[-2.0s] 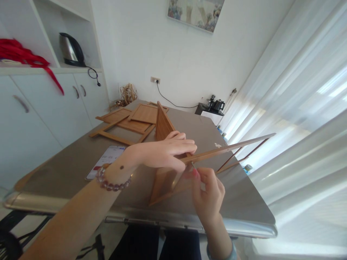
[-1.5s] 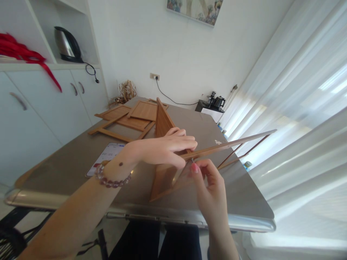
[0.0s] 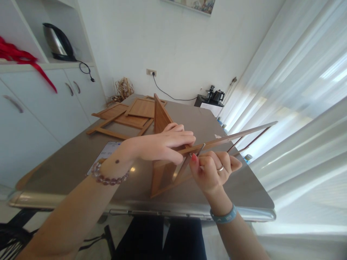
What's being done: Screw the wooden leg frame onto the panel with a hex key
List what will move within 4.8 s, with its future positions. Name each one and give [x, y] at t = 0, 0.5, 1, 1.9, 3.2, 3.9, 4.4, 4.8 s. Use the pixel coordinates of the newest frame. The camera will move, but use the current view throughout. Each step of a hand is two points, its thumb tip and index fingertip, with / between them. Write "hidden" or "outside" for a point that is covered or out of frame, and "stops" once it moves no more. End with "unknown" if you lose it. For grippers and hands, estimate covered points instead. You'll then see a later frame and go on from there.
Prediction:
metal hex key: [201, 150] [198, 158] [190, 159] [187, 160] [180, 166] [195, 158] [194, 158] [192, 161]
right hand: [194, 152]/[200, 168] [201, 152]/[194, 177] [194, 159]/[180, 174] [188, 160]/[183, 172] [191, 165]/[192, 172] [199, 152]/[197, 176] [202, 153]/[213, 149] [194, 165]/[196, 173]

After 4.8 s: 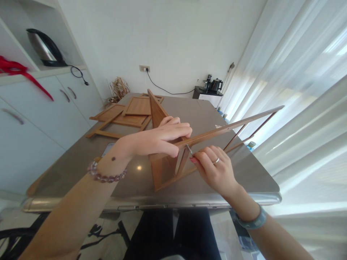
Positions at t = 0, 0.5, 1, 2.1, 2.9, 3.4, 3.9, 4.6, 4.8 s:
metal hex key: [191, 152] [181, 157] [175, 158] [188, 154] [178, 157] [176, 155] [192, 148] [178, 155] [181, 158]
left hand: [178, 153]/[179, 144] [176, 151]/[177, 144] [186, 151]/[176, 145] [180, 154]/[179, 144] [183, 153]/[177, 145] [188, 149]/[177, 144] [184, 152]/[178, 144] stops
right hand: [193, 156]/[197, 164] [179, 157]/[197, 169] [181, 153]/[186, 155] [184, 159]/[184, 171] [178, 163]/[193, 160] [180, 154]/[185, 155] [197, 143]/[201, 146] [180, 155]/[179, 186] [180, 158]/[194, 162]

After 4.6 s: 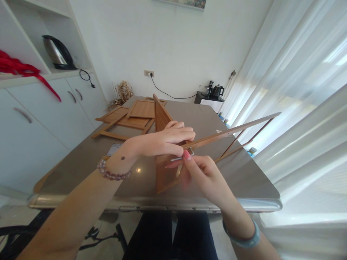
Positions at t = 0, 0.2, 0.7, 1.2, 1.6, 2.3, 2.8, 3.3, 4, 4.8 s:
metal hex key: [182, 157] [184, 160] [185, 155] [197, 151] [197, 154] [191, 157] [190, 154] [187, 153] [195, 154] [191, 156]
right hand: [183, 157]/[182, 186] [183, 159]/[196, 165] [181, 156]/[199, 157] [203, 142]/[205, 146] [202, 155]/[201, 157] [198, 166]/[189, 168] [194, 164]/[186, 171] [183, 162]/[183, 162] [200, 153]/[204, 159] [184, 161]/[183, 174]

